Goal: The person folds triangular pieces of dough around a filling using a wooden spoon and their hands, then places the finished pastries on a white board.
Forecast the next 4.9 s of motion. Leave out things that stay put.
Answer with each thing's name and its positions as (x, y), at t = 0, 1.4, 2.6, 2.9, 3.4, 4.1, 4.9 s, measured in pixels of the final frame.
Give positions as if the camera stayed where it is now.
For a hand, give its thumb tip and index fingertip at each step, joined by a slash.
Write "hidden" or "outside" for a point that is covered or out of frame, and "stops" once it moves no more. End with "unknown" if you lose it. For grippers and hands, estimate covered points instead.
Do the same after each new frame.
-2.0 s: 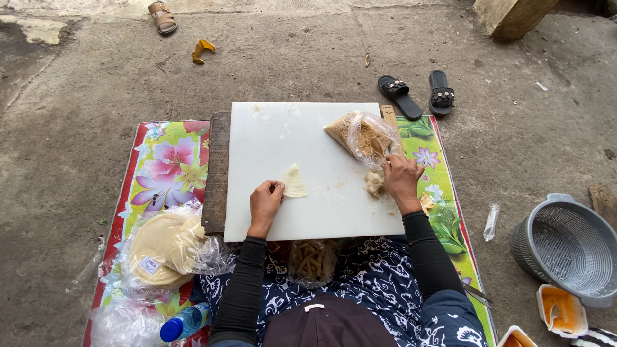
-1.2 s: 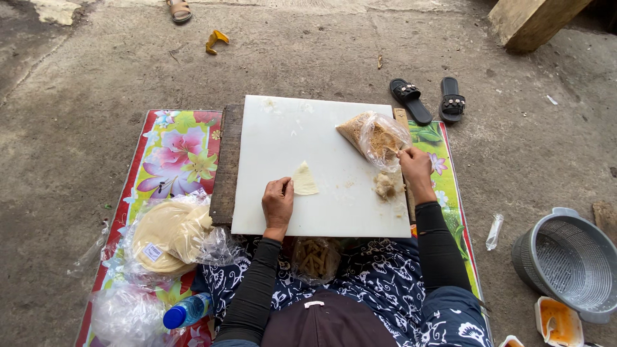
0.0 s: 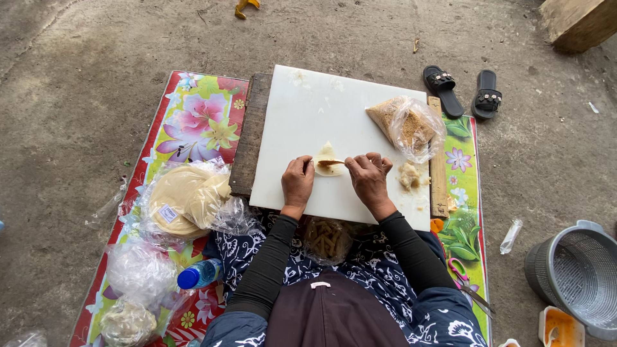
left hand: (310, 162)/(310, 157) (319, 165)/(317, 158) (321, 176)/(319, 164) (323, 172)/(320, 164) (320, 159)/(317, 154) (320, 162)/(317, 159) (319, 154)/(315, 153)
right hand: (347, 164)/(347, 162) (343, 179)/(342, 169) (331, 174)/(328, 166) (329, 176)/(328, 167) (329, 162)/(330, 160) (324, 164)/(326, 159) (324, 157)/(326, 155)

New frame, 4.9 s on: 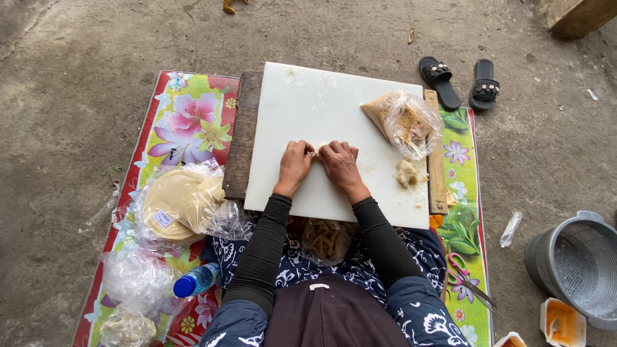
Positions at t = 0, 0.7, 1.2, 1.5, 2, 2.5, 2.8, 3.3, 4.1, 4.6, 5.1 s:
triangular dough wrapper with filling: (319, 150) (322, 147) (323, 142) (322, 137) (325, 132) (327, 133) (332, 206) hidden hidden hidden hidden
left hand: (314, 152)/(310, 151) (318, 146)/(312, 147) (321, 130)/(315, 128) (317, 120)/(313, 111) (315, 112)/(308, 105) (308, 117)/(306, 118) (314, 124)/(311, 129) (290, 159)/(289, 155) (234, 217)/(229, 218) (248, 214)/(231, 205) (237, 216)/(233, 212)
right hand: (319, 156)/(322, 153) (328, 155)/(325, 148) (323, 149)/(327, 128) (322, 142)/(326, 119) (324, 141)/(324, 125) (330, 136)/(333, 130) (336, 213)/(337, 204) (332, 242)/(326, 230) (326, 236)/(323, 227) (328, 235)/(324, 227) (330, 233)/(328, 226)

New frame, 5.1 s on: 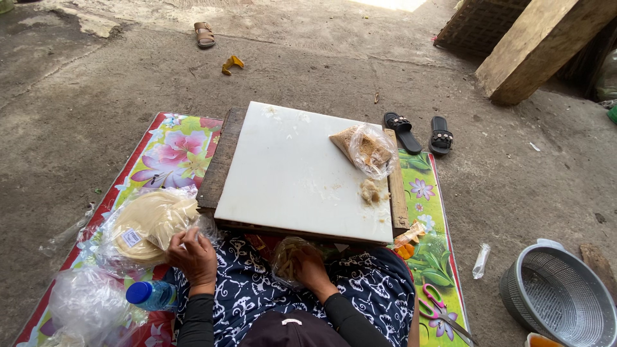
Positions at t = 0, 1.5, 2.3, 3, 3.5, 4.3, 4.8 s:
clear plastic wrapper bag: (187, 226) (181, 217) (184, 220) (181, 212) (180, 207) (176, 209) (176, 212)
left hand: (200, 235)/(196, 229) (185, 232)/(180, 230) (182, 225)/(172, 224) (182, 224)/(184, 222) (180, 218)/(179, 218) (180, 215)/(172, 208) (182, 216)/(173, 207)

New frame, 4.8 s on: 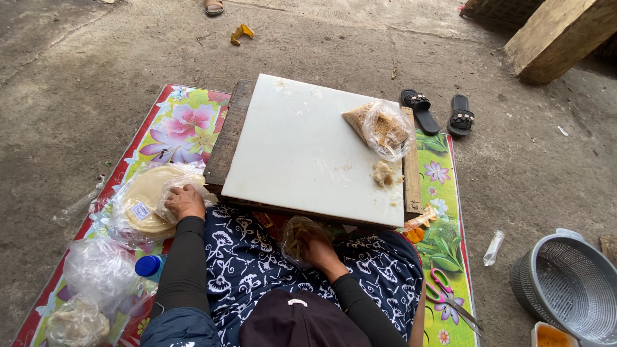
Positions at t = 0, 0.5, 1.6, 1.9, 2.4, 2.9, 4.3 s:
stack of triangular dough wrappers: (189, 188) (186, 187) (187, 193) (189, 197) (187, 193) (178, 197) (202, 143)
left hand: (191, 192)/(182, 183) (189, 194)/(175, 191) (178, 205)/(179, 205) (181, 204)/(181, 205) (174, 205)/(175, 207) (165, 198)/(170, 196) (188, 134)/(193, 129)

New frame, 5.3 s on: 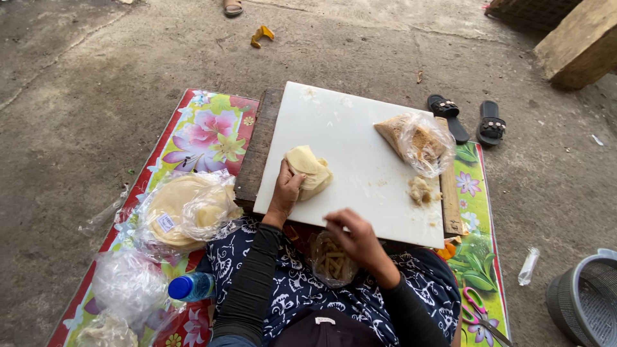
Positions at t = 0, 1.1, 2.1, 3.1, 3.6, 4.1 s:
thin triangular dough wrapper: hidden hidden (309, 102) (326, 136) (324, 144) (340, 158)
right hand: (328, 226)/(325, 221) (312, 155)/(312, 153) (310, 114)/(309, 111) (333, 132)/(333, 124) (332, 140)/(332, 134) (347, 157)/(345, 152)

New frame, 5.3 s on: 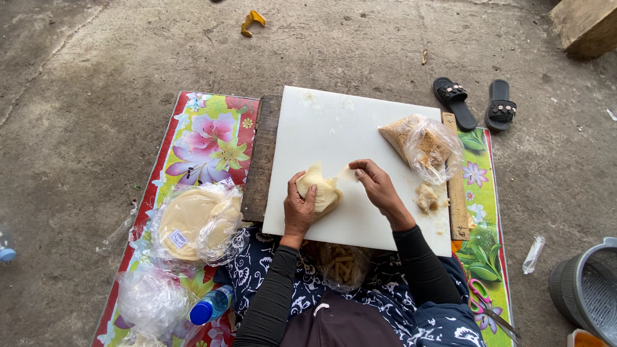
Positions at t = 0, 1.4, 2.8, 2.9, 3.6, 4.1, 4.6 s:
stack of triangular dough wrappers: (319, 190) (320, 185) (318, 193) (318, 194) (305, 189) (308, 186) (309, 186)
thin triangular dough wrapper: (347, 178) (310, 109) (311, 117) stops
thin triangular dough wrapper: hidden hidden (322, 180) (322, 181) (310, 178) (312, 173) (342, 126)
left hand: (314, 186)/(304, 173) (318, 185)/(303, 169) (316, 194)/(314, 187) (315, 193)/(312, 186) (302, 189)/(302, 179) stops
right hand: (357, 173)/(350, 167) (308, 122)/(309, 119) (329, 186)/(324, 181) (326, 188)/(323, 184) (317, 189)/(316, 187) (317, 186)/(315, 186) (346, 119)/(345, 113)

